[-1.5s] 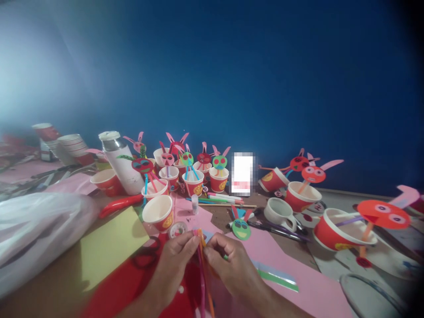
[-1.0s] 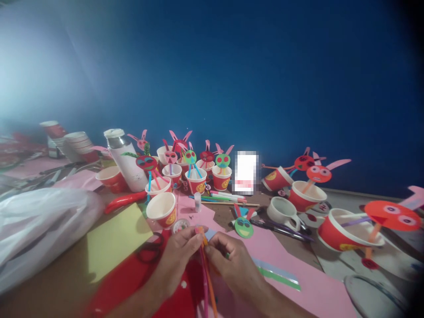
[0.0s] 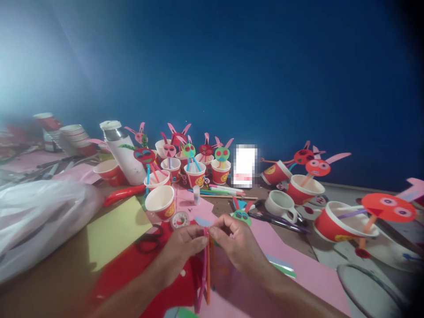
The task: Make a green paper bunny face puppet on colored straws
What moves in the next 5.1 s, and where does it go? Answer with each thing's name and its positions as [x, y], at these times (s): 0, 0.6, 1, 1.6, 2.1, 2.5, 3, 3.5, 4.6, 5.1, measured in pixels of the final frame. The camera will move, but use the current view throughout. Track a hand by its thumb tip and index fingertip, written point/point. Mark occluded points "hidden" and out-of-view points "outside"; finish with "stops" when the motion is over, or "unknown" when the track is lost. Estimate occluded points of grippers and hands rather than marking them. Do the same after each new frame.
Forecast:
left hand: [211, 238]/[214, 239] [208, 235]/[206, 242] [212, 240]/[211, 242] [210, 239]/[206, 245] [210, 241]/[204, 243] [211, 239]/[202, 246] [215, 246]/[211, 249] [217, 250]/[217, 250] [212, 244]/[211, 251] [216, 248]/[212, 254]

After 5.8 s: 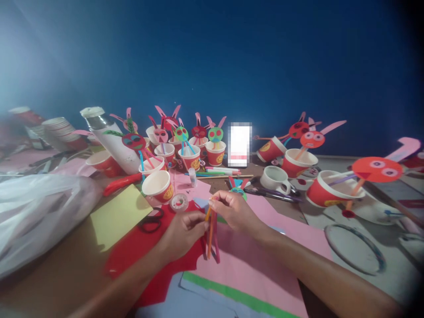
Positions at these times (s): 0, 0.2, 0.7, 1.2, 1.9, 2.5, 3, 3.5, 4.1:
bundle of yellow, orange and pink straws: [211, 231] [213, 226] [215, 224] [217, 223] [206, 238] [193, 221] [190, 218] [189, 215] [188, 215]
left hand: [212, 225]/[214, 230] [210, 225]/[212, 236] [210, 224]/[213, 239] [211, 227]/[215, 240] [215, 234]/[214, 234] [198, 209]/[199, 209] [192, 205]/[192, 209] [191, 202]/[192, 207] [191, 201]/[191, 205]
right hand: [212, 201]/[217, 210] [214, 196]/[219, 205] [216, 193]/[220, 201] [217, 191]/[221, 199] [207, 212]/[208, 220] [205, 206]/[207, 214] [203, 223]/[205, 233] [201, 222]/[206, 227] [204, 217]/[203, 224]

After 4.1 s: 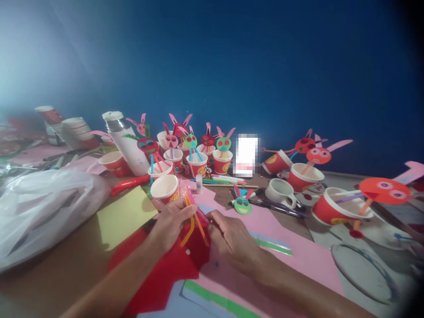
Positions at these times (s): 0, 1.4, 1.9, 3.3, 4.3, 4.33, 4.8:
bundle of yellow, orange and pink straws: [195, 220] [197, 217] [195, 218] [214, 238] [266, 180] [266, 179] [265, 184]
left hand: [200, 207]/[199, 211] [200, 207]/[195, 211] [198, 206]/[196, 211] [219, 230]/[221, 232] [181, 209]/[184, 212] [177, 209]/[181, 212] [167, 196]/[150, 177]
right hand: [211, 224]/[210, 231] [215, 227]/[215, 232] [211, 227]/[215, 235] [214, 209]/[218, 218] [278, 155]/[276, 158] stops

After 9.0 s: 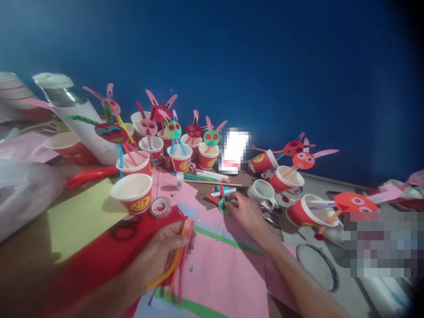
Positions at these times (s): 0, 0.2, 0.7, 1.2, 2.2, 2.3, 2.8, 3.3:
bundle of yellow, orange and pink straws: [180, 257] [180, 255] [181, 256] [180, 257] [188, 258] [187, 261] [190, 266] [191, 266]
green paper bunny face with red ears: [225, 206] [226, 208] [223, 214] [222, 217] [206, 218] [201, 222] [198, 223] [198, 224]
left hand: [190, 241]/[192, 238] [190, 239]/[192, 238] [191, 236]/[191, 235] [192, 234]/[192, 235] [196, 237]/[200, 231] [197, 238]/[201, 229] [201, 243]/[206, 240] [201, 237]/[207, 242]
right hand: [228, 202]/[229, 200] [232, 200]/[230, 199] [228, 207]/[230, 208] [226, 211]/[227, 214] [216, 208]/[224, 216] [212, 211]/[219, 220] [207, 213]/[214, 221] [208, 213]/[214, 221]

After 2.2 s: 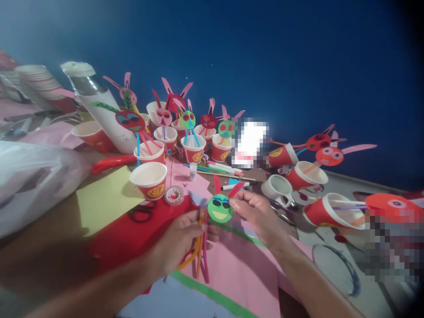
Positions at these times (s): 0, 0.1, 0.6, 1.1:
green paper bunny face with red ears: [220, 208] [215, 212] [211, 213] [211, 213]
left hand: [209, 225]/[213, 220] [210, 227]/[214, 219] [214, 232]/[219, 229] [214, 226]/[219, 231]
right hand: [230, 199]/[237, 208] [226, 202]/[232, 211] [220, 204]/[227, 212] [221, 204]/[227, 213]

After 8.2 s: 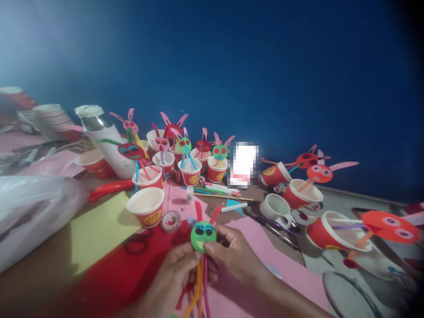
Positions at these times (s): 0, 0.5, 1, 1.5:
bundle of yellow, orange and pink straws: [201, 281] [199, 288] [198, 292] [199, 298]
green paper bunny face with red ears: [203, 236] [204, 240] [205, 246] [211, 262]
left hand: [205, 252]/[211, 255] [198, 248]/[213, 264] [205, 256]/[216, 273] [205, 266]/[211, 276]
right hand: [204, 243]/[206, 245] [206, 249]/[205, 246] [207, 257]/[203, 252] [211, 270]/[205, 256]

